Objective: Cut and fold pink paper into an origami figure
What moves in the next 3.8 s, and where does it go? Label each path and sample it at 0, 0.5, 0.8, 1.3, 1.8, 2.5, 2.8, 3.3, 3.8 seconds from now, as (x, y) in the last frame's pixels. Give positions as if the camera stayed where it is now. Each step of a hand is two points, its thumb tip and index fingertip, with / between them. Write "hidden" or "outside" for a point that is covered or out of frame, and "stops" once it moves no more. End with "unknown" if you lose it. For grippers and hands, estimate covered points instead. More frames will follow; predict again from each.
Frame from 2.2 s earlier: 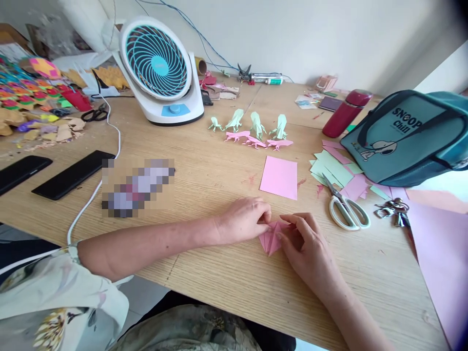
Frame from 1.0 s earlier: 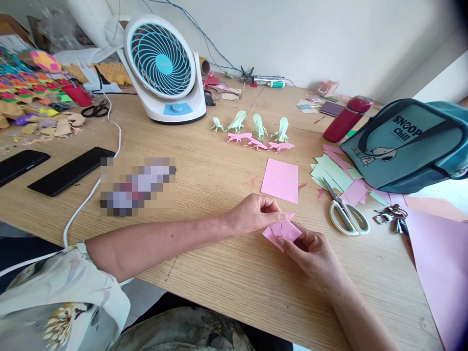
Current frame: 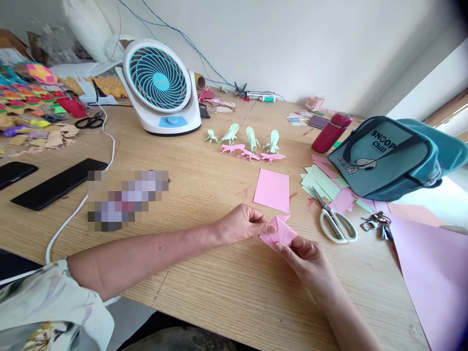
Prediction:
partly folded pink origami paper: (279, 233) (280, 232) (278, 229) (271, 237) (273, 237) (276, 243) (270, 231) (268, 225) (272, 233)
left hand: (282, 231)/(263, 237) (279, 233)/(267, 237) (280, 229)/(262, 235) (277, 227)/(266, 230) (276, 229)/(256, 230) (280, 238)/(262, 239) (274, 224)/(255, 227) (271, 216)/(255, 222) (279, 221)/(261, 231)
right hand: (274, 244)/(278, 255) (276, 243)/(278, 254) (277, 243)/(290, 259) (272, 249)/(286, 264) (278, 243)/(279, 247) (275, 249)/(279, 257) (277, 248)/(288, 258) (290, 238)/(290, 238) (279, 245)/(273, 235)

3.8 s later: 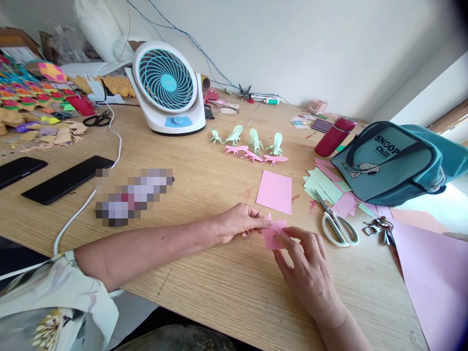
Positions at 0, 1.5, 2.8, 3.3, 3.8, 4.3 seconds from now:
partly folded pink origami paper: (275, 234) (271, 247) stops
left hand: (283, 222)/(264, 232) (265, 252)/(270, 253) (268, 245)/(278, 243) (262, 258)/(268, 257) (260, 261)/(271, 258) (259, 261)/(272, 258)
right hand: (281, 246)/(276, 236) (273, 257)/(270, 262) (281, 260)/(270, 258) (280, 258)/(272, 260) (296, 277)/(278, 261) (290, 278)/(272, 255)

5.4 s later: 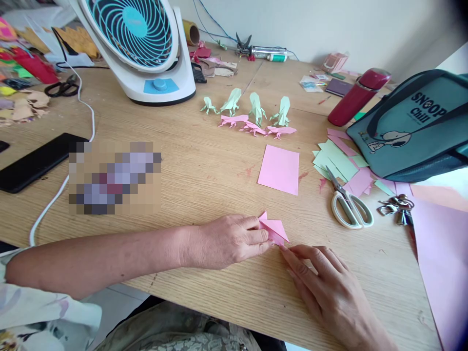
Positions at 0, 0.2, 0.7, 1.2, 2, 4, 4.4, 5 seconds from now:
partly folded pink origami paper: (274, 230) (274, 230) (274, 230) (274, 230) (273, 229) (275, 215) (276, 229) (270, 220)
left hand: (258, 248)/(276, 246) (256, 249)/(274, 246) (248, 249)/(268, 240) (247, 255)/(271, 241) (263, 229)/(259, 220) (275, 219)/(268, 205) (277, 229)/(273, 212) (268, 214)/(264, 204)
right hand: (297, 271)/(281, 249) (294, 268)/(280, 248) (295, 268)/(282, 250) (283, 266)/(274, 246) (278, 273)/(274, 249) unknown

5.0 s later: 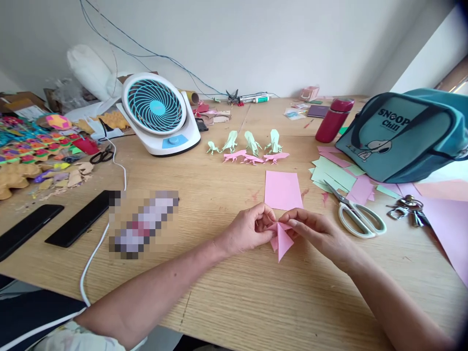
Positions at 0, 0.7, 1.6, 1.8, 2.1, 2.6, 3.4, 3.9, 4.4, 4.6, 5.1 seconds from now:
partly folded pink origami paper: (282, 240) (282, 242) (279, 238) (280, 233) (279, 233) (281, 228) (281, 224) (278, 236) stops
left hand: (279, 234)/(274, 225) (284, 233)/(278, 233) (285, 230)/(277, 237) (284, 228)/(278, 235) (281, 230)/(274, 236) (280, 222)/(279, 228) (269, 222)/(276, 223) (272, 235)/(277, 238) (274, 247)/(276, 253) (277, 253)/(275, 254) (277, 247)/(280, 249)
right hand: (286, 223)/(280, 228) (281, 226)/(287, 235) (281, 229)/(285, 233) (284, 224)/(287, 229) (279, 227)/(282, 233) (286, 218)/(289, 225) (298, 223)/(293, 215) (284, 244)/(281, 246) (287, 252)/(287, 258) (287, 253)/(286, 260) (288, 247)/(285, 253)

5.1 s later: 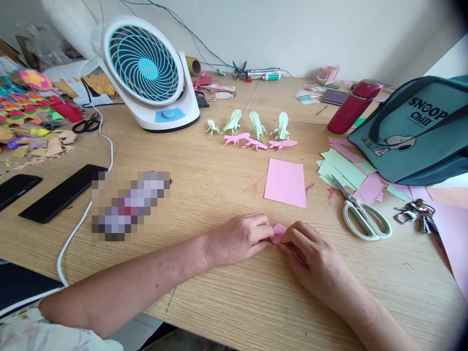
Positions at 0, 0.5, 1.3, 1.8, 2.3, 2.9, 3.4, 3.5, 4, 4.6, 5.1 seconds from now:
partly folded pink origami paper: (278, 233) (278, 233) (278, 234) (277, 235) (278, 233) (281, 233) (282, 233) (282, 233) (286, 238) (272, 217) (277, 224)
left hand: (273, 243)/(276, 244) (275, 239)/(278, 243) (269, 236)/(277, 239) (272, 235)/(275, 239) (267, 235)/(279, 239) (271, 237)/(272, 240) (273, 237)/(273, 242) (276, 235)/(276, 235) (282, 237)/(276, 237) (283, 226)/(272, 221) (286, 233)/(271, 233)
right hand: (286, 243)/(281, 250) (284, 238)/(280, 242) (287, 238)/(281, 244) (288, 238)/(280, 242) (293, 248)/(274, 244) (293, 261)/(269, 242) (302, 261)/(275, 248) (303, 261)/(275, 248) (303, 251)/(293, 240) (272, 230)/(278, 235) (270, 234)/(272, 236)

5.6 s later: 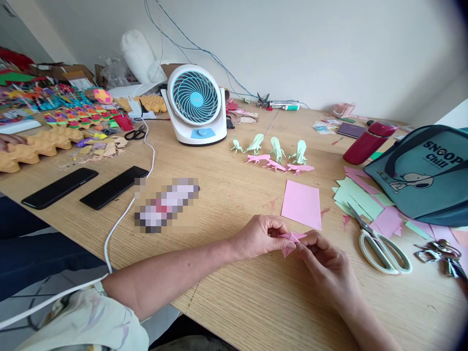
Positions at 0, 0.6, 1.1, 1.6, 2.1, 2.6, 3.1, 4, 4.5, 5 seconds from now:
partly folded pink origami paper: (290, 243) (290, 241) (289, 235) (289, 233) (287, 233) (287, 232) (289, 233) (289, 236) (290, 240) (288, 243)
left hand: (301, 248)/(287, 247) (304, 244)/(283, 241) (302, 235)/(285, 237) (300, 233)/(284, 236) (304, 247)/(286, 244) (303, 248)/(287, 245) (304, 244)/(290, 245) (301, 240)/(287, 238) (303, 243)/(283, 241) (302, 243)/(285, 244)
right hand: (297, 245)/(296, 253) (293, 247)/(293, 257) (286, 249)/(294, 259) (285, 249)/(294, 263) (285, 249)/(296, 263) (285, 251)/(295, 264) (285, 250)/(294, 265) (284, 250)/(296, 267) (282, 253)/(292, 269) (287, 249)/(294, 269)

